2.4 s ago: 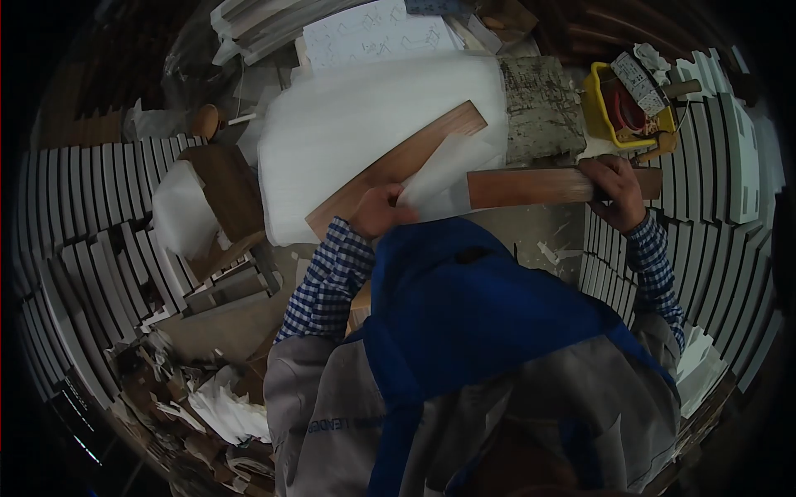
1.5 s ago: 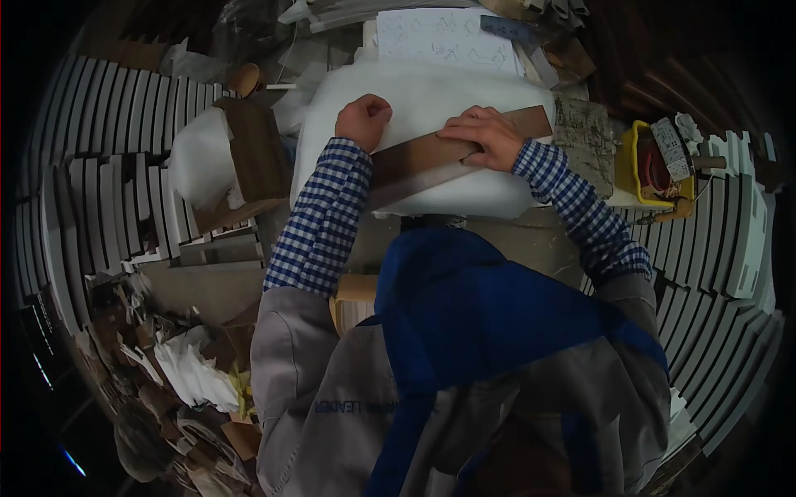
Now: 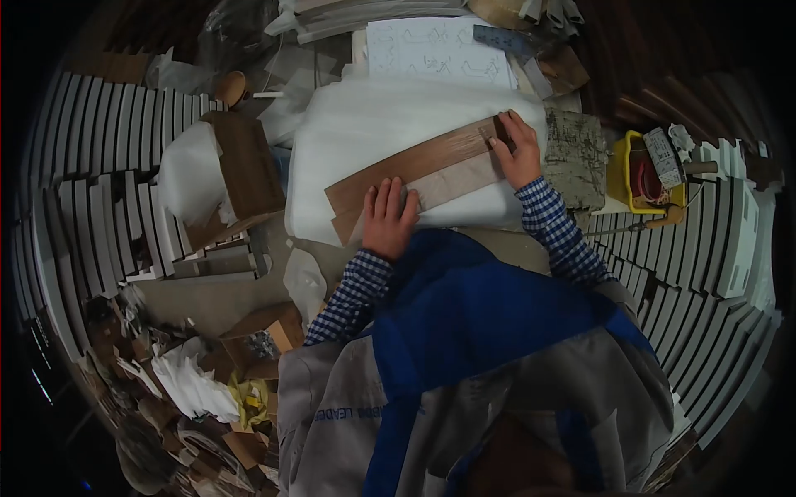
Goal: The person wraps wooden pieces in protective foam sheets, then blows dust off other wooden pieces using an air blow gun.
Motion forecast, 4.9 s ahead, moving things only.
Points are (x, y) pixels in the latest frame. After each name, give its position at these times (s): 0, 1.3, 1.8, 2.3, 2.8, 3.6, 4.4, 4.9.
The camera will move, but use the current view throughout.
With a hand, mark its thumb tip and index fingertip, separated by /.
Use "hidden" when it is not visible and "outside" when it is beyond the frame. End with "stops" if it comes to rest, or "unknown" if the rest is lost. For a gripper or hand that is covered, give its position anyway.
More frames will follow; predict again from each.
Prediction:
brown wooden slat: (417, 160) (426, 149) (390, 131) (392, 119) (386, 105) (364, 38) (349, 106) outside
brown wooden slat: (435, 188) (428, 154) (394, 137) (395, 124) (389, 111) (367, 42) (352, 113) outside
white foam sheet: (410, 130) (422, 139) (400, 137) (401, 126) (394, 116) (378, 49) (363, 122) (359, 4)
left hand: (413, 216)/(412, 193) (375, 154)/(380, 145) (412, 193)/(408, 174) (381, 159)/(385, 153) (373, 128)/(380, 126) (375, 176)/(373, 161) (337, 104)/(350, 88) outside
right hand: (496, 137)/(505, 114) (457, 157)/(439, 133) (434, 124)/(410, 89) (416, 108)/(406, 89) (417, 108)/(398, 91) (383, 41)/(393, 23) (372, 113)/(369, 85) outside

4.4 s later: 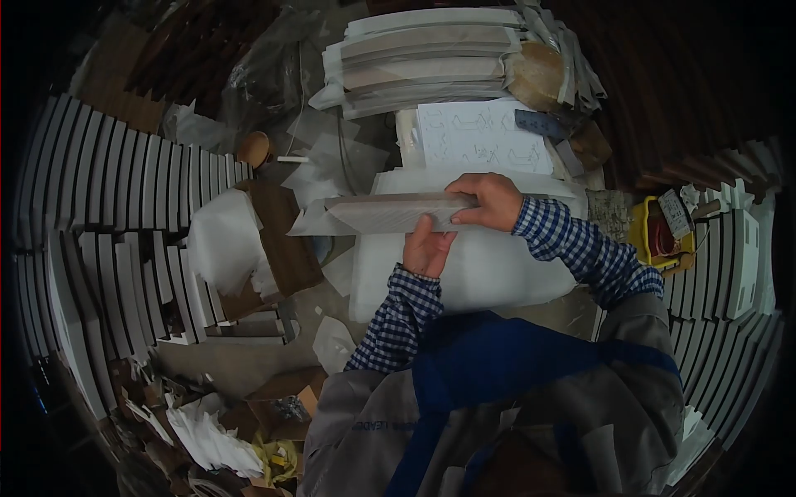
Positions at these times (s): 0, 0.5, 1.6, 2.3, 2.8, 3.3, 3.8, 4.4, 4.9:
brown wooden slat: (429, 211) (406, 77) (424, 76) hidden hidden hidden hidden hidden hidden
brown wooden slat: (429, 216) (406, 81) (425, 80) hidden hidden hidden hidden hidden hidden
white foam sheet: (423, 214) (407, 85) (417, 85) (417, 85) hidden hidden hidden hidden hidden
left hand: (423, 212)/(429, 193) (397, 74)/(400, 73) (371, 199)/(365, 180) (497, 284)/(493, 248) (482, 262)/(472, 231) (607, 359)/(624, 334) (603, 437)/(613, 434) (623, 461)/(625, 461) (579, 488)/(578, 488)
right hand: (458, 224)/(451, 193) (426, 72)/(415, 57) (545, 143)/(544, 135) (599, 306)/(604, 297) (534, 398)/(539, 392) (521, 426)/(525, 423) (533, 462)/(534, 462) (548, 474)/(541, 475) (528, 496)/(516, 496)

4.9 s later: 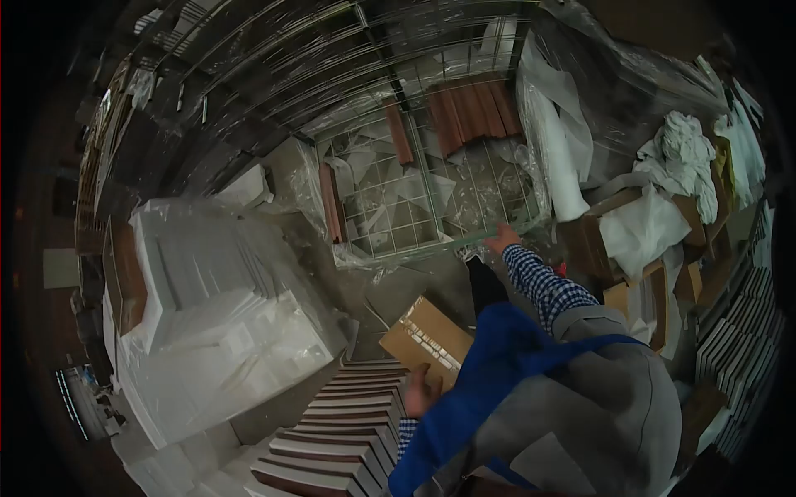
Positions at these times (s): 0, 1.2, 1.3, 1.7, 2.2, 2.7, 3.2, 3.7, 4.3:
bundle of wooden slats: (444, 121) (443, 117) (443, 117) (443, 118) (446, 136) (459, 184) (462, 195) (457, 204) (457, 204)
left hand: (438, 377)/(426, 362) (493, 236)/(484, 228) (491, 236)/(483, 229) (486, 238)/(485, 234) unknown
right hand: (482, 236)/(497, 219) (436, 148)/(453, 129) (436, 147)/(453, 128) (438, 146)/(451, 125) (441, 169)/(457, 148) (458, 222)/(475, 198) (458, 233)/(480, 212) (637, 360)/(644, 360) outside

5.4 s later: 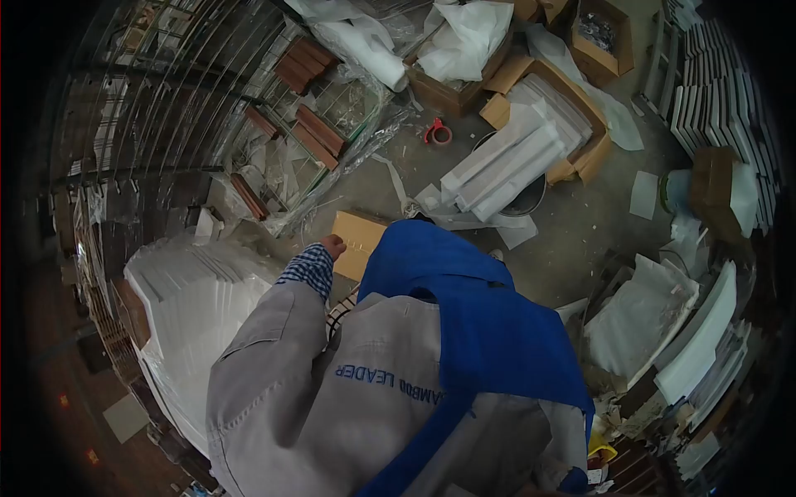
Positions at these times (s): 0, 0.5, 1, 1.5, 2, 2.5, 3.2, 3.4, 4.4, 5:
yellow air blow gun: hidden hidden hidden (272, 116) (284, 112) (302, 109) (318, 126) (321, 128) (318, 144) (305, 100)
left hand: (344, 247)/(339, 244) (389, 294)/(387, 285) (339, 254)/(334, 247) (268, 166)/(270, 169) (310, 151)/(307, 159) (319, 143)/(320, 148) (320, 143)/(332, 124) (313, 153)/(329, 131) (315, 144)/(327, 127) (319, 137)/(327, 120)
right hand: (646, 334)/(646, 336) (641, 395)/(642, 387) (673, 372)/(680, 359) (331, 160)/(347, 152) (320, 141)/(333, 137) (336, 127)/(343, 122) (348, 149)/(354, 142) (350, 151)/(355, 144) (344, 168)/(348, 161) (315, 106)/(320, 99)

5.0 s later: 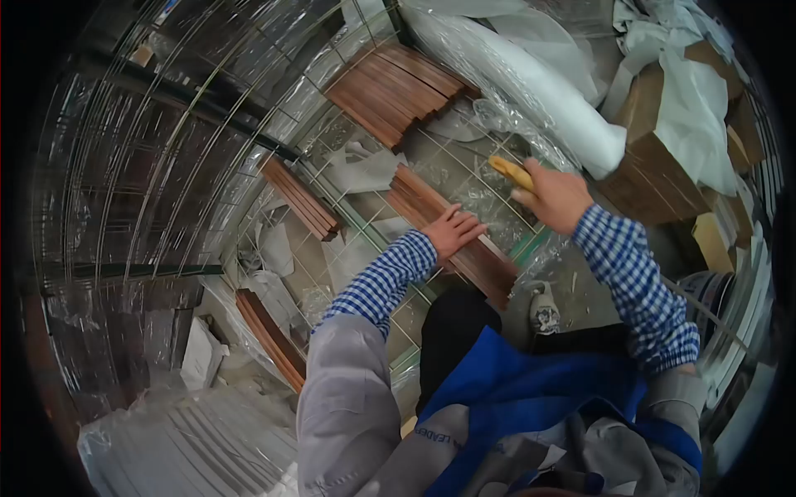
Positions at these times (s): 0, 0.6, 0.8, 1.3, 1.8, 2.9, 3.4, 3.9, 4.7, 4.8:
bundle of wooden slats: (451, 235) (456, 231) (455, 235) (458, 239) (462, 246) (473, 248) (469, 245) (435, 234) (481, 252) (476, 247)
yellow air blow gun: (512, 173) (517, 152) (559, 266) (565, 339) (561, 335) (562, 327) (570, 314) (567, 310) (567, 321) (562, 341)
left hand: (453, 259)/(485, 224) (452, 259)/(484, 223) (455, 261)/(486, 228) (454, 262)/(487, 226) (456, 262)/(496, 234) (465, 272)/(504, 237) (474, 275)/(501, 231) (391, 146)/(369, 149) (468, 218)/(467, 178) (475, 263)/(505, 223)
right hand: (517, 195)/(529, 176) (517, 169)/(529, 157) (563, 289)/(575, 270) (569, 355)/(579, 346) (573, 342)/(576, 337) (575, 336)/(579, 331) (580, 328)/(584, 320) (579, 325)/(583, 311) (579, 335)/(583, 322) (578, 347)/(581, 337)

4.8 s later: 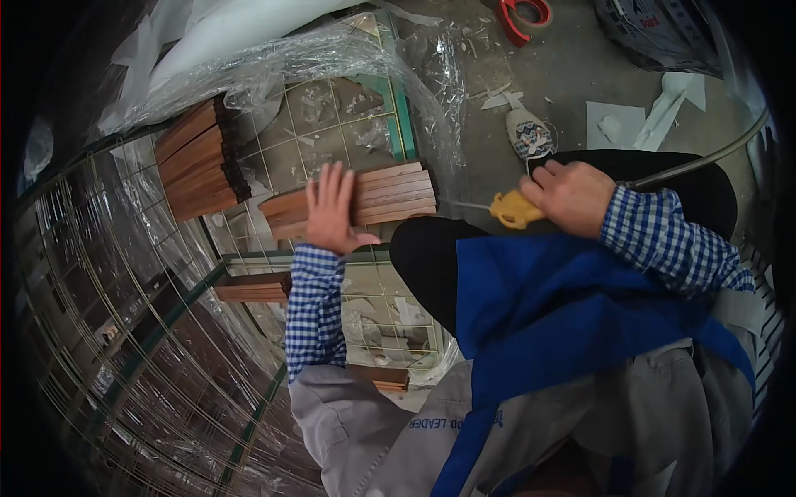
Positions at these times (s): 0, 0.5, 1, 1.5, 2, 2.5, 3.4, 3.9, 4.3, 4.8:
bundle of wooden slats: (351, 201) (344, 204) (292, 167) (178, 248) (293, 247) (317, 244) (375, 187) outside hidden hidden
yellow air blow gun: (516, 209) (507, 229) (579, 153) (667, 299) (596, 362) (610, 273) (682, 327) (686, 323) (720, 282) (687, 160)
left hand: (364, 216)/(335, 165) (356, 219)/(349, 171) (317, 183)/(257, 154) (125, 303)/(125, 257) (255, 317)/(256, 282) (277, 317)/(279, 275) (291, 213)/(295, 175) unknown
right hand: (545, 196)/(537, 181) (540, 224)/(533, 208) (599, 176)/(591, 121) (654, 333)/(674, 313) (637, 326)/(639, 308) (637, 292)/(637, 257) (699, 324)/(706, 306) (699, 323)/(698, 306) (726, 271)/(729, 255) (701, 175)/(683, 152)

